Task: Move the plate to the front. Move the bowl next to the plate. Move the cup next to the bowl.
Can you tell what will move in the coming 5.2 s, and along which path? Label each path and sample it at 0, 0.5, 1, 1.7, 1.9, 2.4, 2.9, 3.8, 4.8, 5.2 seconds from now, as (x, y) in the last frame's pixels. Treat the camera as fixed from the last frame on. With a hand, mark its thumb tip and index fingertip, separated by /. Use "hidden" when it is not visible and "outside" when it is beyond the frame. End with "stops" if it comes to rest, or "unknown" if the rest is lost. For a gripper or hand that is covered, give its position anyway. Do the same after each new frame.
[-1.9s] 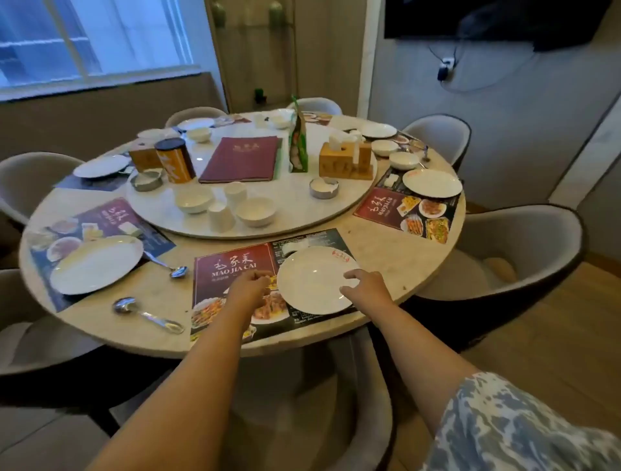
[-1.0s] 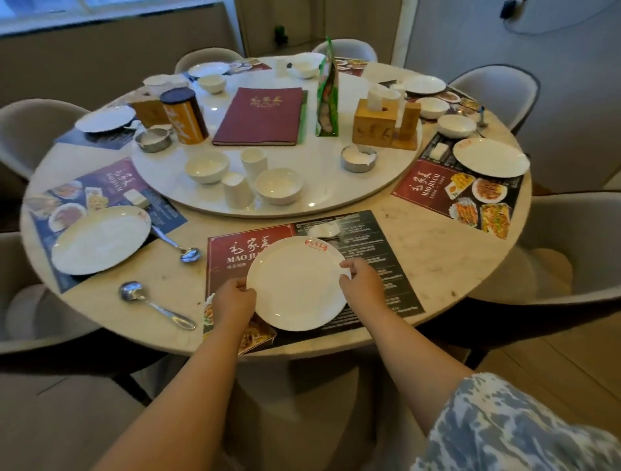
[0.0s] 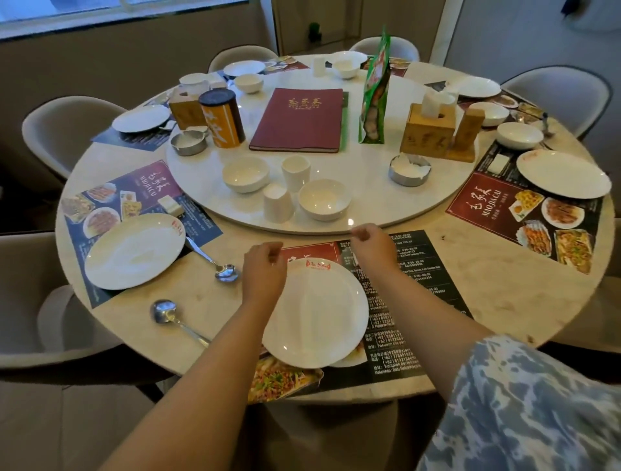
small white bowl: (324, 199) (323, 198) (381, 251) (406, 298) stops
small white cup: (278, 203) (278, 203) (278, 203) (278, 203) (278, 203) (278, 203) (277, 198) (403, 229) (420, 238) (417, 240)
left hand: (280, 256)/(281, 244) (310, 219)/(308, 203) (350, 253)/(350, 239) (362, 306)/(371, 290) (355, 302)/(363, 287) (259, 252)/(268, 239) (257, 217)/(262, 197) (391, 212)/(391, 203) (396, 228)/(405, 218) (309, 259)/(319, 254)
right hand: (355, 237)/(352, 230) (341, 210)/(348, 198) (409, 257)/(411, 238) (442, 303)/(440, 290) (434, 300)/(449, 281) (305, 252)/(303, 236) (266, 202)/(281, 178) (387, 235)/(419, 206) (408, 250)/(441, 224) (331, 284)/(339, 265)

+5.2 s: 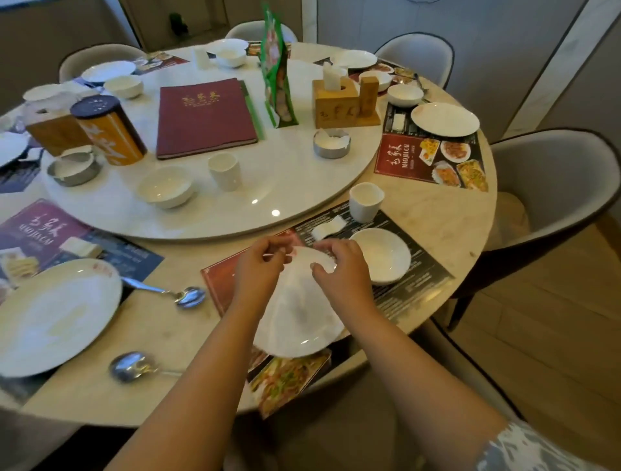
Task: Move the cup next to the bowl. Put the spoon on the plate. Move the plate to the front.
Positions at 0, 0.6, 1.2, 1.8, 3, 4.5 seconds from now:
metal spoon: (150, 369) (185, 365) (219, 333) (307, 322) (316, 330) (316, 330)
white plate with red logo: (53, 316) (53, 316) (53, 316) (53, 316) (53, 316) outside
left hand: (281, 248)/(291, 239) (139, 378)/(158, 355) (177, 328)/(195, 322) (245, 334)/(244, 298) (37, 342)/(58, 323) outside
right hand: (311, 264)/(313, 243) (192, 368)/(186, 357) (213, 357)/(213, 342) (305, 359)/(304, 353) (117, 358)/(106, 355) (28, 269)/(31, 262)

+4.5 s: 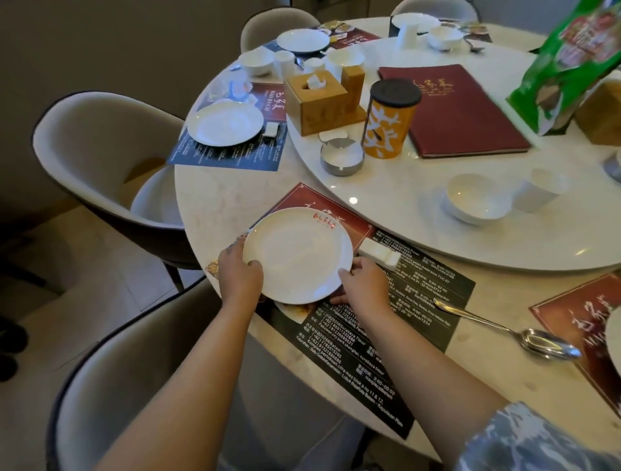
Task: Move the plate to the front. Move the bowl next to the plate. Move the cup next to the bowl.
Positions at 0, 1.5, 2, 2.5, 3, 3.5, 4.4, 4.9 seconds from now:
small white bowl: (477, 198) (444, 241) (390, 313) (385, 317) stops
small white cup: (539, 189) (539, 189) (539, 189) (539, 189) (539, 189) (537, 189) (440, 262) (437, 263)
left hand: (250, 262)/(240, 233) (412, 226)/(411, 211) (356, 303)/(361, 283) (383, 286)/(390, 266) (510, 197)/(516, 185) (510, 189)/(522, 172) (406, 250)/(426, 244) (445, 286)/(456, 270)
right hand: (344, 272)/(345, 265) (465, 265)/(477, 245) (416, 335)/(425, 311) (446, 307)/(452, 295) (540, 209)/(571, 198) (532, 191)/(567, 176) (430, 272)/(464, 249) (486, 337)/(495, 308)

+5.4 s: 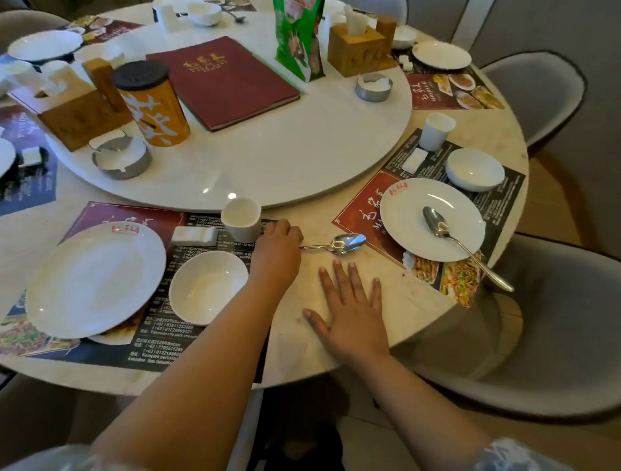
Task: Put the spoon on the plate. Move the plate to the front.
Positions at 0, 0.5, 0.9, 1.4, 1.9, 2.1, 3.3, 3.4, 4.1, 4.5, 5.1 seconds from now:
metal spoon: (325, 246) (323, 239) (191, 272) (90, 310) (90, 288) stops
white plate with red logo: (6, 157) (6, 157) (6, 157) (6, 157) (6, 157) (6, 157) (6, 157) (6, 157) outside outside outside
left hand: (296, 243)/(298, 235) (294, 245)/(294, 242) (155, 311)/(161, 295) (59, 354)/(56, 341) (20, 346)/(27, 334) outside outside outside outside outside outside
right hand: (307, 305)/(326, 262) (305, 306)/(324, 264) (240, 362)/(240, 350) (109, 374)/(108, 340) (80, 363)/(73, 338) (6, 358)/outside outside outside outside outside outside

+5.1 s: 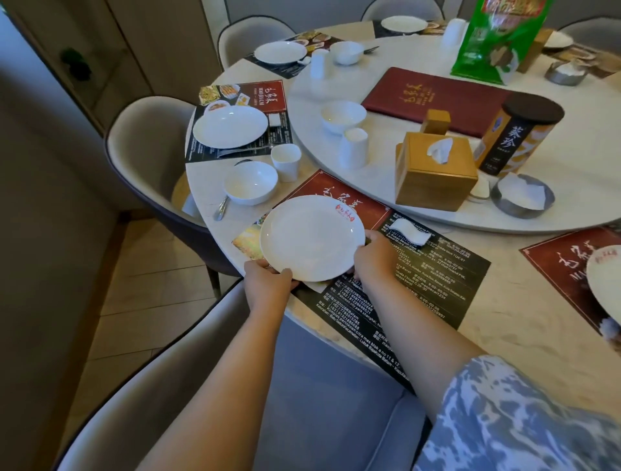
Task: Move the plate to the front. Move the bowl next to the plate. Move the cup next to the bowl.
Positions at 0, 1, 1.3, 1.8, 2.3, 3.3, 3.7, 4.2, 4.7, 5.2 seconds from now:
small white bowl: (250, 183) (250, 183) (250, 183) (250, 183) (250, 183) (274, 197) (364, 243) (391, 270) (384, 262) (384, 262)
left hand: (286, 272)/(270, 264) (215, 299)/(222, 289) (165, 284)/(175, 272) (127, 216)/(131, 208) (194, 176)/(205, 172) (262, 176)/(280, 171) (344, 216)/(371, 219) (374, 234)/(398, 241) (332, 204)/(350, 201) (305, 168)/(319, 168)
right hand: (366, 249)/(359, 234) (269, 315)/(259, 304) (230, 299)/(220, 286) (184, 246)/(169, 233) (226, 200)/(240, 189) (273, 225)/(291, 226) (357, 277)/(377, 277) (393, 303)/(415, 315) (330, 272)/(347, 270) (299, 224)/(320, 223)

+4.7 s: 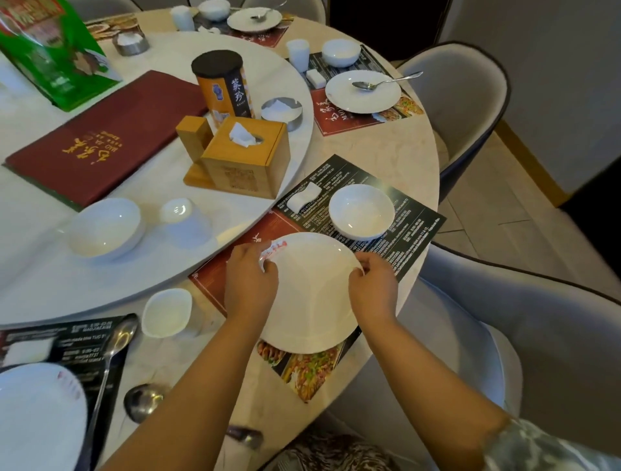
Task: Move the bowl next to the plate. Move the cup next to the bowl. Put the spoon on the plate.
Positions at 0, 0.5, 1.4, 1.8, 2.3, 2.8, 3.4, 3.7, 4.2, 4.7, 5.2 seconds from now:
small white cup: (170, 315) (170, 315) (197, 287) (302, 187) (336, 156) (336, 159) (333, 168) stops
metal spoon: (160, 408) (160, 408) (160, 408) (160, 408) (160, 408) (160, 408) (160, 408) (189, 391) (213, 366) (311, 319) (311, 325)
left hand: (269, 259)/(267, 239) (231, 274)/(239, 254) (164, 306)/(171, 285) (272, 201)/(282, 183) (318, 170)/(331, 151) (313, 177)/(316, 162) (173, 361)/(191, 346) (151, 469)/(149, 440) (165, 453)/(174, 417) (260, 351)/(248, 319) (235, 379)/(242, 348)
right hand: (358, 268)/(353, 253) (309, 291)/(312, 266) (180, 308)/(204, 267) (284, 197)/(315, 173) (325, 167)/(350, 148) (324, 169)/(353, 149) (232, 356)/(225, 346) (211, 429)/(209, 409) (247, 412)/(238, 407) (330, 353)/(324, 355) (325, 380)/(326, 359)

